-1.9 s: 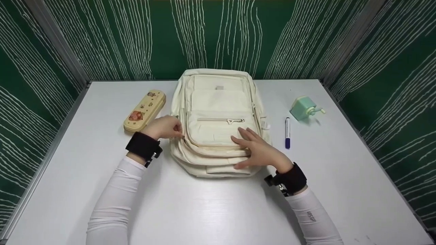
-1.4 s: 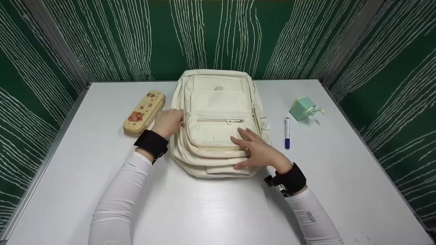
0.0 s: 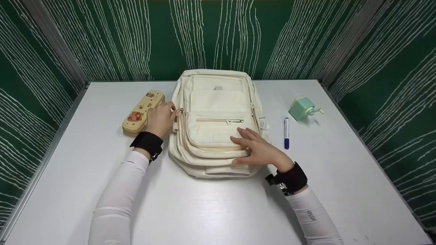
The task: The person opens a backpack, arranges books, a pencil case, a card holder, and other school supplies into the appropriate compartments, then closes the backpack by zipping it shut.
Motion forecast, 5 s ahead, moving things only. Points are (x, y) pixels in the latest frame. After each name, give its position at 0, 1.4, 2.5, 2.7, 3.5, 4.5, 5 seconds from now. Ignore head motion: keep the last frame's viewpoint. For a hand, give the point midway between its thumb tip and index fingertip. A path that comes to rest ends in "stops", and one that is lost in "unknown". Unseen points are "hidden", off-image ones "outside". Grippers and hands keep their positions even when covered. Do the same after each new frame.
yellow cartoon pencil case: (143, 112) (145, 110) (144, 118) (145, 125) (171, 143) (193, 128) (195, 126)
left hand: (184, 109) (147, 120) (142, 129) (142, 135) (164, 151) (205, 125) (207, 118)
right hand: (241, 149) (246, 143) (250, 117) (251, 110) stops

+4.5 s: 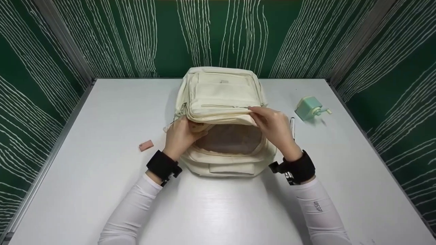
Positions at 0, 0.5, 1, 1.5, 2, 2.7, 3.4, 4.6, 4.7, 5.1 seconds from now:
left hand: (210, 124) (212, 116) (213, 123) (194, 120) (205, 114) (222, 133) stops
right hand: (258, 111) (258, 112) (257, 113) (257, 119) (255, 129) (253, 135) (294, 120) (323, 106) stops

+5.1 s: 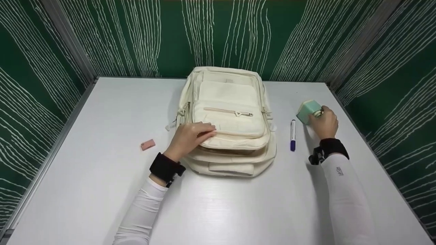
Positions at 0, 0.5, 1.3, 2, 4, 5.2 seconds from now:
mint green crank pencil sharpener: (310, 112) (303, 116) (283, 147) (274, 153) hidden hidden
right hand: (325, 110) (319, 114) (302, 138) (293, 143) (265, 124) (253, 137)

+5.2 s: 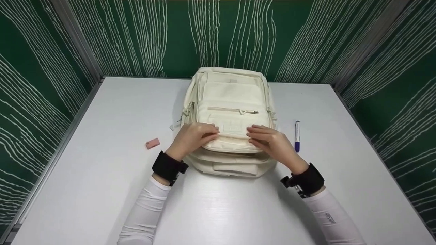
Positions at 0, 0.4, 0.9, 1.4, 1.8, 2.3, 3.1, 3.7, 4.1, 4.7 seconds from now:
left hand: (227, 134) (214, 118) (199, 104) (202, 101) (200, 104) (199, 114) (200, 135) (207, 151) (220, 158) (243, 160)

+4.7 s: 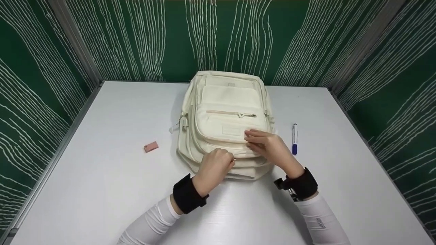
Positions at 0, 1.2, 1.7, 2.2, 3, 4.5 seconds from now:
left hand: (240, 162) (229, 139) stops
right hand: (255, 141) (255, 141) (254, 141) (252, 149) (247, 161) (285, 147)

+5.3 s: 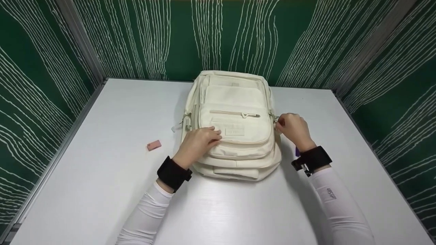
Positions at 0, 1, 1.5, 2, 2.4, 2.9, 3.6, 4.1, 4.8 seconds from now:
right hand: (288, 123) (286, 112) (285, 110) (280, 110) (277, 113) (279, 116) (285, 128) (285, 140) (270, 149)

